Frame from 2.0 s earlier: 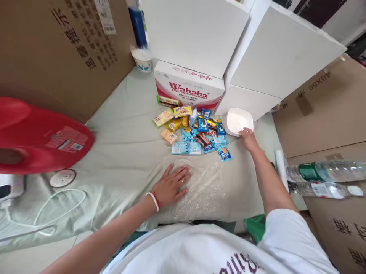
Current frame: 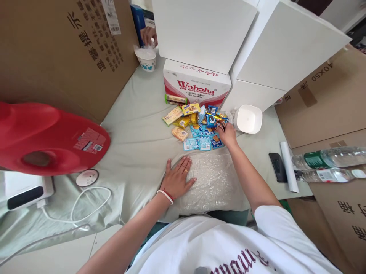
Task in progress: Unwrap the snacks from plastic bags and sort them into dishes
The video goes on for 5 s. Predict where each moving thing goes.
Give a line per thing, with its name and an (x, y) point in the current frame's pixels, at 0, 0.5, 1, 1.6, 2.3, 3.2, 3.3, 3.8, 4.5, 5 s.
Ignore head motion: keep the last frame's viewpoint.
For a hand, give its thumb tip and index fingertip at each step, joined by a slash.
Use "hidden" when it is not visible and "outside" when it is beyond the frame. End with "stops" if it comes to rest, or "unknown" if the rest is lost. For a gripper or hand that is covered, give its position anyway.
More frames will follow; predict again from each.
clear plastic wrap: (210, 181) (210, 181) (210, 181) (210, 181) (210, 181) (204, 176) (205, 176) (208, 176) (206, 171) (198, 176)
brown and blue snack packet: (215, 135) (218, 133) (208, 178) (209, 175) (210, 178) (210, 178) (210, 178) (208, 177) (209, 174) (205, 174)
left hand: (194, 179)/(194, 161) (195, 179)/(193, 161) (192, 178)/(192, 162) (193, 188)/(190, 164) (183, 179)/(188, 166) (186, 179)/(186, 174) (190, 179)/(190, 174) (184, 175)/(182, 177) (190, 167)/(185, 158) (187, 168)/(187, 167)
right hand: (218, 128)/(221, 127) (218, 138)/(218, 128) (210, 185)/(205, 172) (212, 180)/(207, 171) (221, 208)/(219, 185) (223, 169)/(218, 170) (223, 170)/(217, 170) (223, 165)/(219, 165) (211, 158)/(209, 158) (208, 182)/(200, 181)

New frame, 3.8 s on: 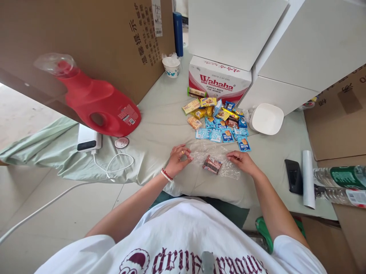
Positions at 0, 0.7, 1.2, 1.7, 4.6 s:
clear plastic wrap: (212, 162) (212, 159) (203, 160) (221, 164) (243, 120)
brown and blue snack packet: (212, 164) (214, 163) (210, 161) hidden (248, 122)
left hand: (191, 157)/(189, 159) (198, 153)/(195, 144) (194, 153)/(195, 152) (212, 160)/(216, 159) (169, 162)/(168, 178)
right hand: (228, 157)/(226, 157) (219, 148)/(217, 149) (211, 169)/(204, 167) (212, 176)/(203, 172) (246, 118)/(246, 122)

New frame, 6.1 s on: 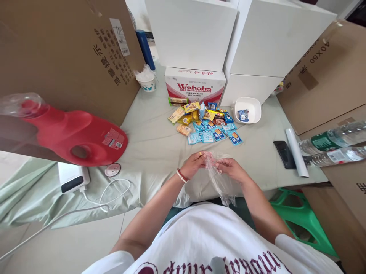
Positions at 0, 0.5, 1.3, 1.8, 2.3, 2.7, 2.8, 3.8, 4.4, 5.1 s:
clear plastic wrap: (217, 175) (226, 168) (214, 167) (205, 164) (209, 169) (205, 171) (205, 171) (205, 171) (205, 171) (203, 174)
light blue snack packet: hidden hidden hidden hidden hidden hidden hidden (204, 153) (207, 165) (203, 164)
left hand: (208, 154)/(209, 156) (213, 155)/(215, 161) (190, 151)/(189, 160) (182, 160)/(185, 156) (194, 168)/(191, 154) (192, 169)/(191, 155) (191, 169)/(189, 155) (191, 170)/(189, 156) (184, 169)/(184, 158) (184, 206)/(189, 183)
right hand: (217, 163)/(217, 164) (229, 153)/(230, 155) (235, 151)/(234, 157) (216, 148)/(221, 154) (224, 166)/(225, 156) (235, 165)/(232, 162) (226, 167)/(222, 164) (216, 154)/(209, 151) (211, 168)/(206, 158) (219, 194)/(216, 184)

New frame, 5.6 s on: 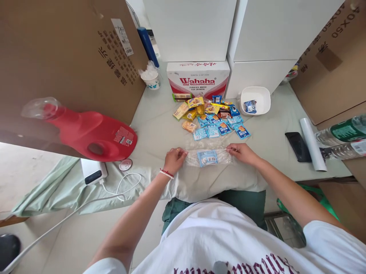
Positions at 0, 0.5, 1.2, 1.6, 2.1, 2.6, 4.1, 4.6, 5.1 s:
clear plastic wrap: (208, 157) (202, 155) (212, 156) (204, 157) (196, 156) (210, 162) hidden (253, 96) (247, 90)
light blue snack packet: (208, 158) (208, 158) (211, 158) (205, 158) (201, 159) (206, 158) hidden (250, 97) (251, 98)
left hand: (186, 154)/(184, 157) (184, 158)/(171, 147) (205, 161)/(205, 157) (190, 153)/(178, 142) (189, 149)/(190, 148) (203, 167)/(209, 160) (179, 175)/(181, 166) stops
right hand: (228, 152)/(226, 153) (206, 146)/(205, 138) (208, 144)/(208, 145) (210, 146)/(208, 147) (209, 164)/(197, 162) (226, 173)/(220, 171) unknown

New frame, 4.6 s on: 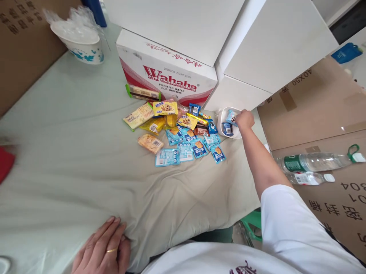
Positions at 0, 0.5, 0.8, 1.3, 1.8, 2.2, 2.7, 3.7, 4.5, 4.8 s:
clear plastic wrap: (233, 116) (232, 112) (230, 107) (213, 212) (216, 237) (209, 214) (207, 216) (198, 203) (202, 205) (201, 203)
left hand: (125, 233)/(128, 221) (124, 233)/(128, 223) (124, 235)/(127, 230) (191, 204)/(189, 188) (203, 202)/(193, 203) (199, 205)/(191, 201) (176, 196)/(173, 204) (156, 218)/(172, 209) (168, 189)/(167, 188) (174, 191)/(173, 192)
right hand: (240, 113)/(239, 113) (216, 102)/(218, 103) (239, 99)/(239, 103) (220, 190)/(219, 185) (207, 210)/(206, 202) (214, 199)/(210, 198) (228, 178)/(225, 181) (216, 168)/(213, 171) (223, 168)/(219, 166) (223, 169)/(219, 167)

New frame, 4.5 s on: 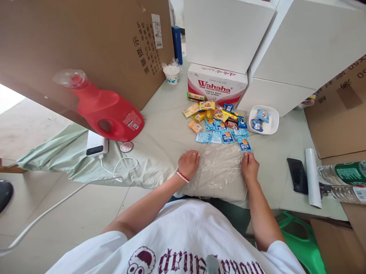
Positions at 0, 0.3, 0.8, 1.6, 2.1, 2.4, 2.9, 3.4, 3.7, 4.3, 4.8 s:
clear plastic wrap: (220, 167) (220, 167) (211, 163) (210, 170) (205, 168) stops
yellow snack packet with dark stripe: (222, 115) (222, 115) (222, 115) (222, 115) (222, 115) (222, 115) (221, 113) (214, 158) (221, 160) (211, 156) (211, 156)
left hand: (199, 155)/(199, 157) (203, 159)/(202, 160) (189, 147)/(190, 145) (196, 158)/(196, 145) stops
right hand: (245, 154)/(243, 155) (245, 155)/(243, 156) (239, 145)/(237, 148) (234, 171)/(237, 170) (222, 164)/(221, 154) (239, 160)/(237, 158) (226, 116)/(224, 112) (216, 159)/(218, 153) (222, 163)/(220, 154) (224, 136)/(224, 133) (246, 126)/(246, 125)

